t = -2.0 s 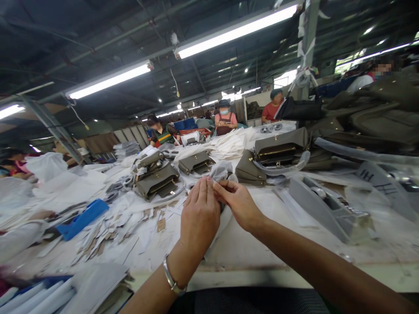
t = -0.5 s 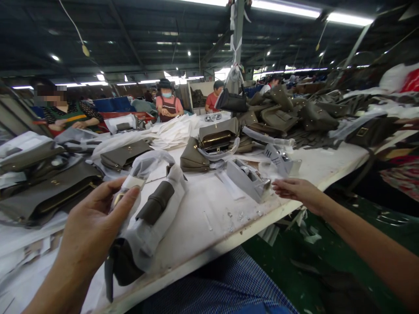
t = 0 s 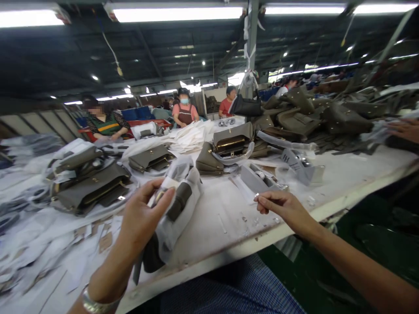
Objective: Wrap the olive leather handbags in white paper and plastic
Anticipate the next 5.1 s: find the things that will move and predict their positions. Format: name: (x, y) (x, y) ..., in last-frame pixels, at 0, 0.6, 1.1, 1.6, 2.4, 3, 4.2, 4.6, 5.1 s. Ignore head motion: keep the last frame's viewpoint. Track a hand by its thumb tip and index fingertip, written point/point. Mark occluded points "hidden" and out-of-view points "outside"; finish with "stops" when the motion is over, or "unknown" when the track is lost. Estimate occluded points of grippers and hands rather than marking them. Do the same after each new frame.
olive handbag wrapped in white paper: (170, 214) (170, 221) (167, 225) (168, 226) (176, 210) (181, 203) (164, 225) stops
small piece of clear tape: (256, 198) (176, 190) (178, 192) (177, 192) (186, 196) hidden hidden hidden hidden
left hand: (175, 190)/(170, 183) (178, 195)/(176, 185) (177, 199)/(175, 188) (179, 198)/(176, 189) (184, 203)/(183, 192) (186, 204)/(186, 195) (99, 244)/(98, 256) (90, 224)/(96, 229) (104, 178)/(115, 188)
right hand: (259, 201)/(257, 205) (177, 191)/(183, 202) (180, 197)/(183, 207) (178, 193)/(183, 204) (187, 201)/(187, 202) (191, 196)/(195, 207) unknown

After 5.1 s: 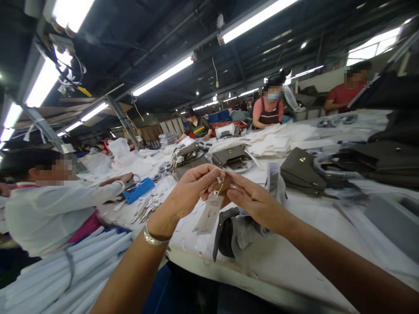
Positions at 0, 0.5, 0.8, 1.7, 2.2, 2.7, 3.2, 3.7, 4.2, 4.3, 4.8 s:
white hang tag with string: (209, 215) (253, 196) (261, 200) (263, 205) (276, 217) (274, 210) (257, 226) (246, 236) (245, 236) (245, 236) (242, 226)
left hand: (221, 170)/(223, 178) (241, 162)/(243, 173) (257, 165)/(256, 176) (269, 176)/(259, 185) (277, 181)/(265, 193) (275, 164)/(269, 176) (290, 178)/(286, 185) (243, 206)/(243, 207) (243, 212)/(242, 213) (240, 208)/(239, 211) (226, 192)/(229, 193)
right hand: (228, 192)/(219, 173) (273, 192)/(258, 179) (284, 192)/(267, 181) (300, 194)/(288, 186) (304, 194)/(291, 186) (296, 206)/(283, 197) (284, 209)/(276, 187) (254, 233)/(251, 245) (249, 215)/(243, 214) (248, 218)/(243, 215) (253, 229)/(247, 220)

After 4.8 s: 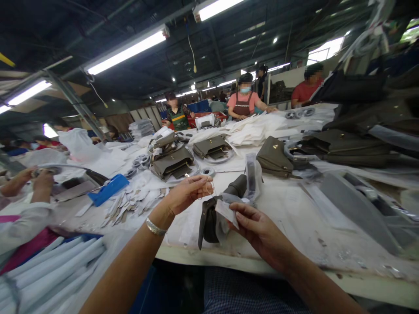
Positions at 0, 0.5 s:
white hang tag with string: (227, 213) (229, 198)
left hand: (209, 181)/(212, 182) (218, 188)/(221, 180)
right hand: (237, 214)/(231, 206) (225, 203)/(222, 197)

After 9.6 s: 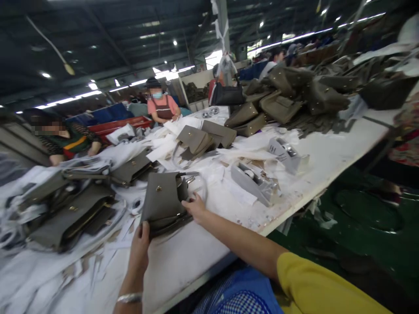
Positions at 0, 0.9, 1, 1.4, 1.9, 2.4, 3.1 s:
olive handbag with gold clasp: (164, 201) (161, 226) (173, 236) (178, 248) (184, 245) (186, 243) (181, 242)
left hand: (147, 218)/(151, 218) (163, 274)/(170, 260) (156, 278)/(161, 264) (168, 260)/(170, 246) (183, 281)/(179, 248) (179, 272)/(188, 248) (198, 263)/(197, 242)
right hand: (180, 200)/(185, 193) (182, 202)/(179, 190) (186, 195)/(182, 183) (196, 252)/(191, 226) (206, 254)/(193, 229) (210, 243)/(191, 237) (189, 235)/(192, 228)

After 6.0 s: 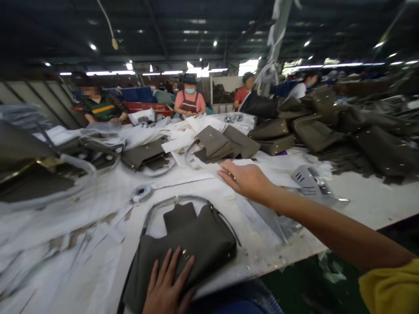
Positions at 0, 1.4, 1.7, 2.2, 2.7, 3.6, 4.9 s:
white wrapping paper sheet: (239, 174) (174, 259) (176, 253) (177, 250) (181, 245) (181, 248) (185, 237)
left hand: (185, 280)/(194, 258) (189, 289)/(189, 267) (192, 290)/(189, 265) (190, 292)/(191, 274) (184, 262)/(183, 242) (183, 267)/(181, 244) (171, 253)/(172, 237)
right hand: (219, 175)/(222, 172) (176, 268)/(168, 258) (180, 262)/(173, 241) (175, 264)/(171, 241) (180, 263)/(172, 241) (191, 262)/(184, 262) (197, 244)/(187, 234)

